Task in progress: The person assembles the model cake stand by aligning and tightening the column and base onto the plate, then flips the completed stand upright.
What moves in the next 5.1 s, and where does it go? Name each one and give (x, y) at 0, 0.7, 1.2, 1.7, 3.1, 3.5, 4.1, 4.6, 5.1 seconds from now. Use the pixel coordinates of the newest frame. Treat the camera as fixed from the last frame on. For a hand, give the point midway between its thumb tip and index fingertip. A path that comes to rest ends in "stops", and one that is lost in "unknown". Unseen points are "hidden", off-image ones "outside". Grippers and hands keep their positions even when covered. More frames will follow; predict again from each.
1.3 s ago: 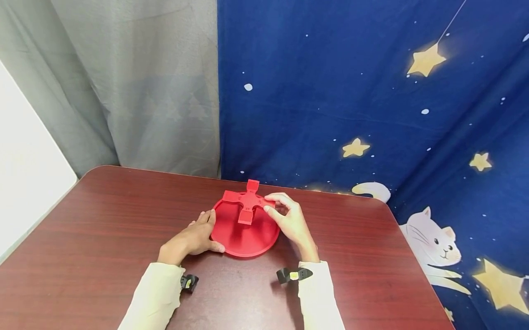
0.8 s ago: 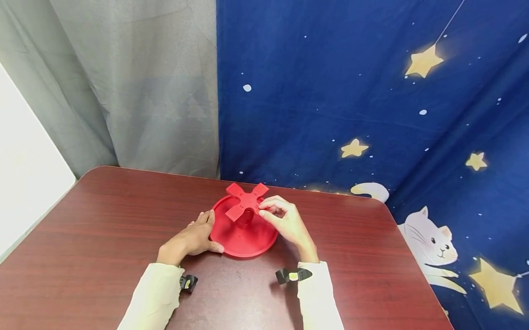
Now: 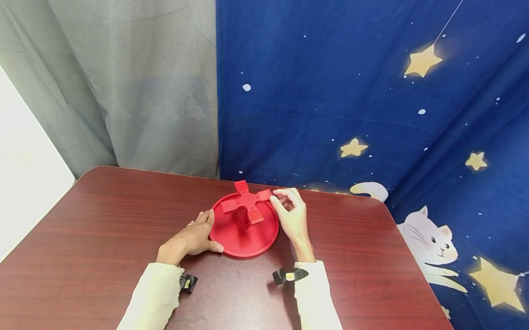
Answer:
right hand: (265, 196) (260, 200) (255, 210) (251, 215) (261, 197) (261, 200) (257, 213) (256, 217) (265, 196)

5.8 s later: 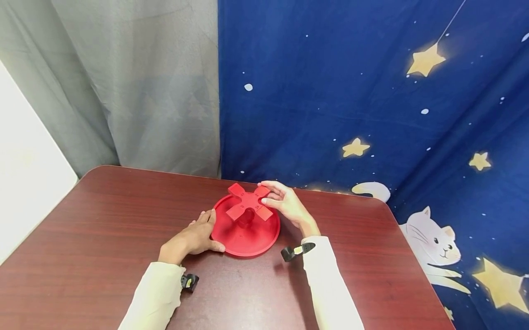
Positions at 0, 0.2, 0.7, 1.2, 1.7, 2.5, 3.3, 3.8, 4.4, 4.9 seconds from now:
right hand: (256, 193) (257, 193) (260, 200) (258, 210) (255, 218) (265, 205) (258, 197) (256, 203) (250, 211) (250, 211)

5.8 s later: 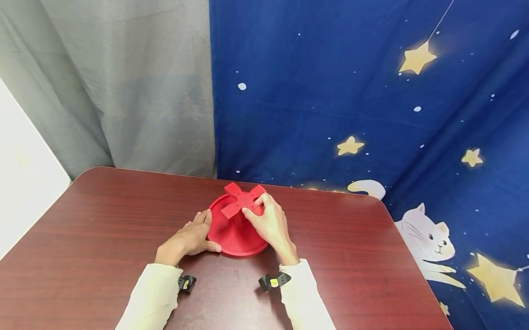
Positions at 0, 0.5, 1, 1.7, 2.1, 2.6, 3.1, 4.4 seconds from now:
red round cake stand plate with column: (241, 228) (241, 228) (241, 228) (240, 227) (241, 222) (245, 219) (248, 212) (256, 194)
red cross-shaped cake stand base: (244, 200) (245, 200) (245, 200) (245, 200) (249, 194) (257, 184) (256, 172) (261, 160)
left hand: (211, 231) (205, 220) (207, 229) (213, 228) (213, 222) (213, 224) (213, 213) (217, 186)
right hand: (245, 209) (254, 214) (261, 230) (259, 233) (262, 230) (266, 234) (270, 224) (281, 200)

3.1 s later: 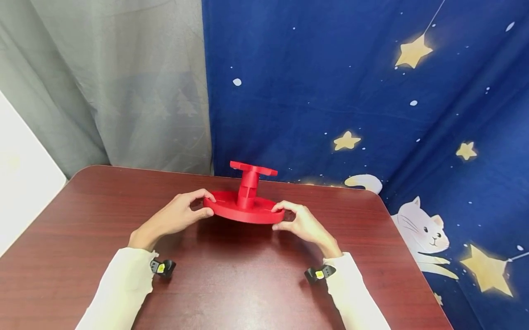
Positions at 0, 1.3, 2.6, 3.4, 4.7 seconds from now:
red round cake stand plate with column: (245, 209) (253, 191) (253, 196) (253, 203) hidden
red cross-shaped cake stand base: (253, 170) (257, 157) hidden hidden hidden
left hand: (210, 211) (214, 184) (213, 180) (213, 187) unknown
right hand: (267, 221) (278, 197) (282, 190) (279, 193) unknown

